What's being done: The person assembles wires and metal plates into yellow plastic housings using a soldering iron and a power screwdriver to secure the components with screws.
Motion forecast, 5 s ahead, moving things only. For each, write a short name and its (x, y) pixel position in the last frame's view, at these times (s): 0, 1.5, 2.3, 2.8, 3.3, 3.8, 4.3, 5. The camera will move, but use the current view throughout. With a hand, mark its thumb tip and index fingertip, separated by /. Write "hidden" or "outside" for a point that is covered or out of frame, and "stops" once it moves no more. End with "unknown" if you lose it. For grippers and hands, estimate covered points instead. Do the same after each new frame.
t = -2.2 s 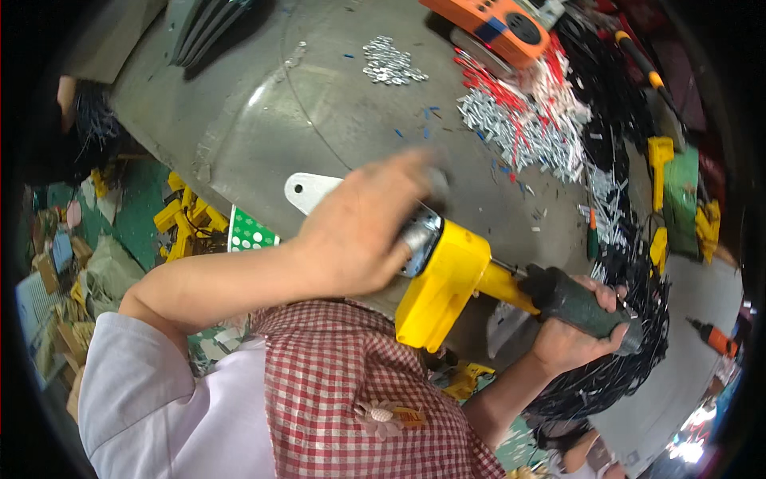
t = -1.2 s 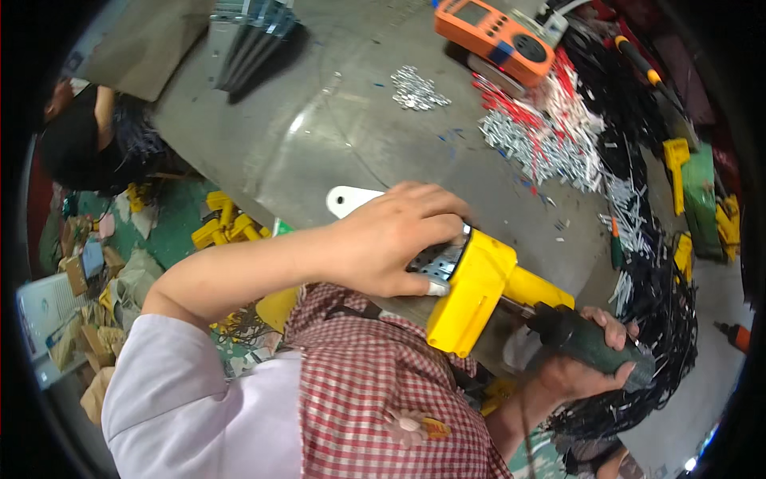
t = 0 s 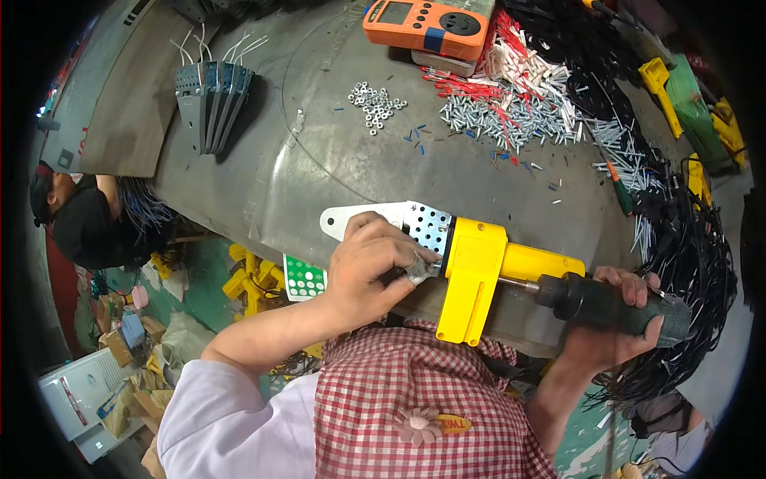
yellow tool with metal plate attached: (461, 257) (419, 250) (274, 159) (274, 159) (274, 159) (268, 157) (160, 234) hidden
dark green power screwdriver: (608, 307) (700, 289) stops
left hand: (415, 276)/(409, 267) (378, 275)/(368, 197) (292, 288)/(287, 277) (320, 287)/(322, 271) (308, 284)/(294, 281) (289, 210)/(268, 193) (175, 202)/(164, 168) (216, 257)/(206, 242)
right hand: (660, 321)/(656, 278) (659, 239)/(666, 214) outside (323, 279)/(314, 265) (318, 241)/(313, 232) (357, 28)/(347, 3) (571, 65)/(577, 40) (583, 102)/(585, 77)

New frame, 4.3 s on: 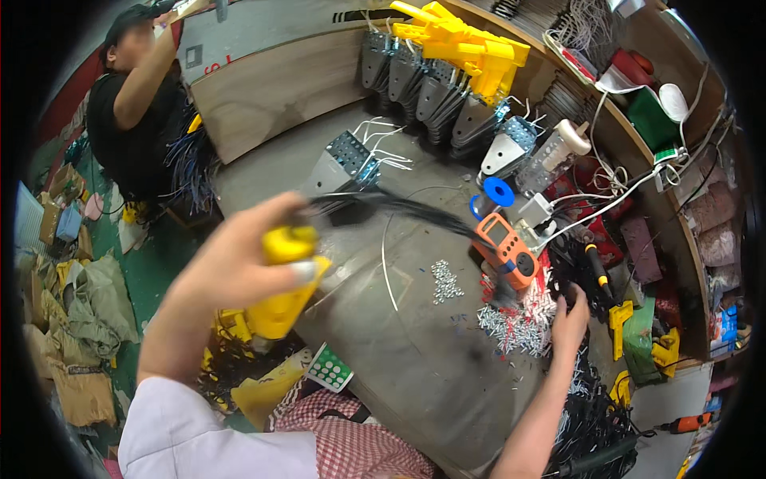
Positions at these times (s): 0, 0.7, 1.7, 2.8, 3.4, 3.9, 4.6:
metal heating plate with white leads: hidden hidden (405, 346) (420, 373) (412, 375) (432, 393) (432, 393)
yellow plastic housing half: (620, 389) (620, 389) (620, 389) (620, 389) (623, 365) (580, 387) (515, 349)
black ring gasket: hidden hidden (476, 399) (452, 409) (432, 406) hidden hidden
left hand: (311, 267)/(306, 222) (216, 278)/(218, 260) (435, 379)/(445, 370) (427, 411)/(464, 385) (420, 424)/(458, 385) (542, 400)/(555, 395) (473, 371)/(486, 327)
right hand: (562, 299)/(576, 283) (558, 328)/(568, 312) (460, 411)/(487, 385) (471, 394)/(493, 348) (616, 368)/(619, 370) (596, 401)/(606, 390) (571, 340)/(576, 335)

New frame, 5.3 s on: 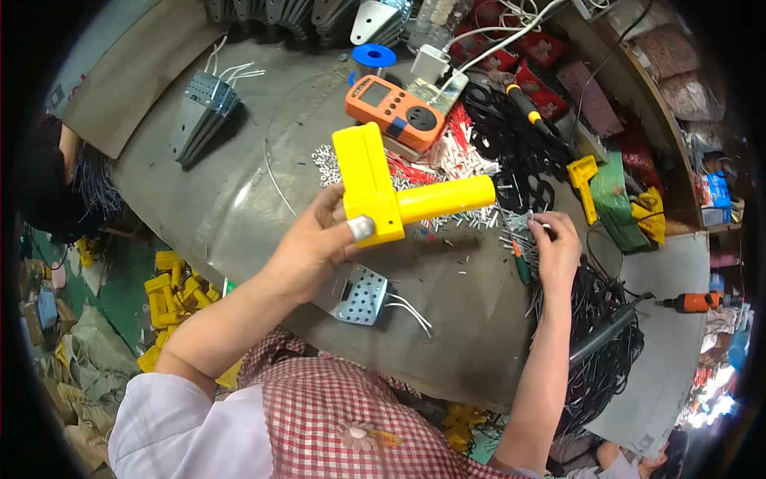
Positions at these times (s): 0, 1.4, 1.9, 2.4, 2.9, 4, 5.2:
dark green power screwdriver: (602, 335) (602, 335) (602, 335) (602, 335) (602, 335) (519, 334) (505, 330)
metal heating plate with white leads: (347, 291) (347, 291) (347, 291) (315, 280) (329, 287) (328, 295) (332, 294)
yellow plastic housing half: (385, 198) (389, 207) (410, 225) (409, 281) (426, 296) (410, 315) (402, 298)
long silver screws: (535, 224) (466, 241) (438, 262) (376, 305) (395, 305) hidden hidden
left hand: (369, 221)/(359, 187) (396, 251)/(377, 189) (408, 264)/(389, 194) (370, 321)/(386, 271) (370, 326)/(392, 273) (362, 339)/(386, 290) (319, 211)/(330, 202)
right hand: (532, 226)/(536, 219) (479, 249)/(499, 241) (445, 262)/(454, 253) (439, 330)/(437, 295) (453, 329)/(447, 300) (560, 335)/(554, 309) (549, 335)/(540, 307)

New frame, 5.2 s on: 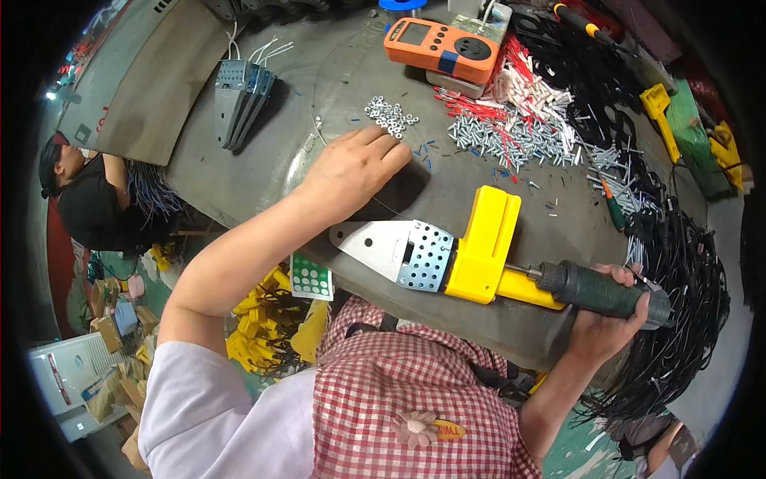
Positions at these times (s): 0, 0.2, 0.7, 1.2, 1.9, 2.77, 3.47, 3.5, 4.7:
dark green power screwdriver: (598, 292) (597, 295) (595, 299) (602, 300) (620, 306) (601, 318) (598, 313) (599, 315) (615, 326)
metal heating plate with white leads: (395, 251) (395, 251) (393, 253) (387, 252) (405, 240) (407, 239) (400, 234) (401, 234) (390, 225)
yellow plastic housing half: (487, 254) (487, 254) (484, 259) (490, 257) (501, 241) (501, 237) (492, 241) (493, 241) (468, 238)
left hand: (385, 168)/(396, 156) (406, 220)/(406, 210) (422, 258)/(419, 246) (424, 255)/(438, 239) (449, 254)/(453, 202) (378, 144)/(387, 127) (420, 271)/(415, 266) (421, 271)/(415, 267) (412, 273)/(414, 258)
right hand: (646, 298)/(637, 264) (646, 300)/(635, 262) (644, 306)/(636, 276) (653, 314)/(649, 281) (667, 315)/(664, 280) (650, 327)/(648, 289) (647, 319)/(642, 287) (647, 318)/(641, 287) (635, 330)/(630, 297)

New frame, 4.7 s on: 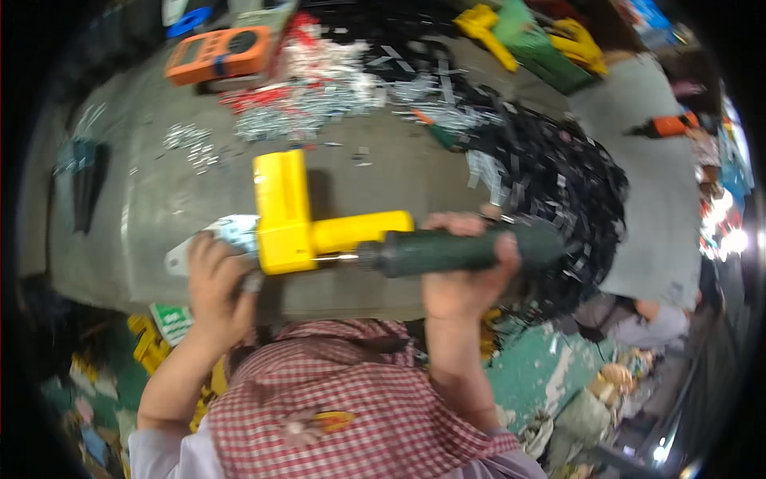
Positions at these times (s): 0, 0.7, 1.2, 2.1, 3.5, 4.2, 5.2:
dark green power screwdriver: (461, 250) (596, 180) stops
metal heating plate with white leads: (218, 243) (249, 273) (247, 289) stops
yellow plastic housing half: (293, 224) (316, 278) (324, 292) stops
black power cord: hidden hidden (588, 196) (478, 225) (472, 217) (478, 222) (482, 230)
white insulating sleeve: hidden hidden hidden hidden (319, 211) hidden (377, 198)
left hand: (255, 279)/(249, 265) (243, 264)/(242, 240) (478, 327)/(505, 222) (354, 102)/(364, 94) (331, 225)/(325, 207) (334, 230)/(333, 215) (320, 151)/(319, 137)
right hand: (510, 241)/(493, 211) (546, 190)/(557, 191) (646, 142)/(616, 113) (390, 171)/(391, 169) (361, 232)/(366, 233) (367, 231)/(371, 193) (389, 181)/(387, 180)

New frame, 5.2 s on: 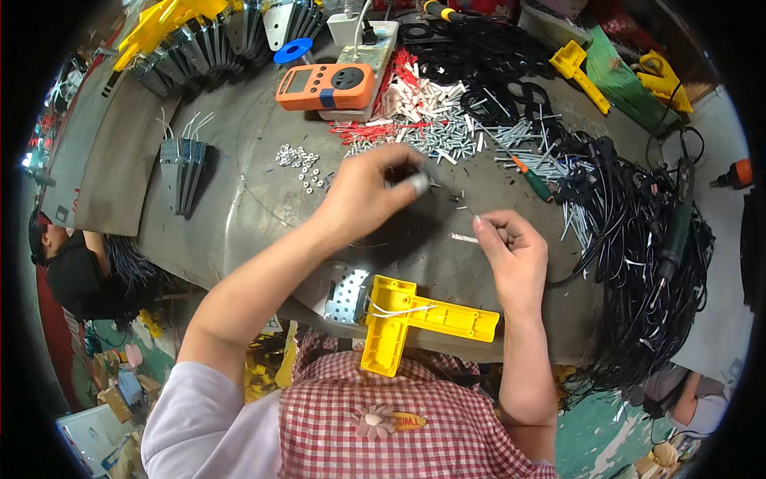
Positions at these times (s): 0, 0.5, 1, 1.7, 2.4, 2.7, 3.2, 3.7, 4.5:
black power cord: (558, 281) (551, 278) (547, 273) (556, 273) (555, 273) (554, 268) (540, 278) (535, 281) (530, 274)
white insulating sleeve: (463, 238) (440, 268) (433, 267) (444, 254) (481, 213) hidden hidden hidden hidden
white insulating sleeve: hidden (403, 219) (414, 239) (448, 247) (489, 213) hidden hidden hidden hidden
small red wire: hidden hidden hidden hidden hidden (457, 209) (387, 243) (389, 266) (389, 269)
left hand: (414, 187)/(414, 173) (409, 236)/(410, 212) (414, 254)/(415, 233) (410, 256)/(421, 237) (392, 180)/(380, 168) (422, 226)/(421, 211) (387, 239)/(389, 217) (384, 268)/(379, 248) (403, 275)/(403, 259)
right hand: (476, 223)/(475, 221) (453, 250)/(457, 244) (443, 252)/(453, 247) (455, 273)/(454, 236) (479, 215)/(471, 217) (452, 219)/(450, 207) (437, 252)/(439, 248) (431, 273)/(434, 265) (433, 274)/(424, 254)

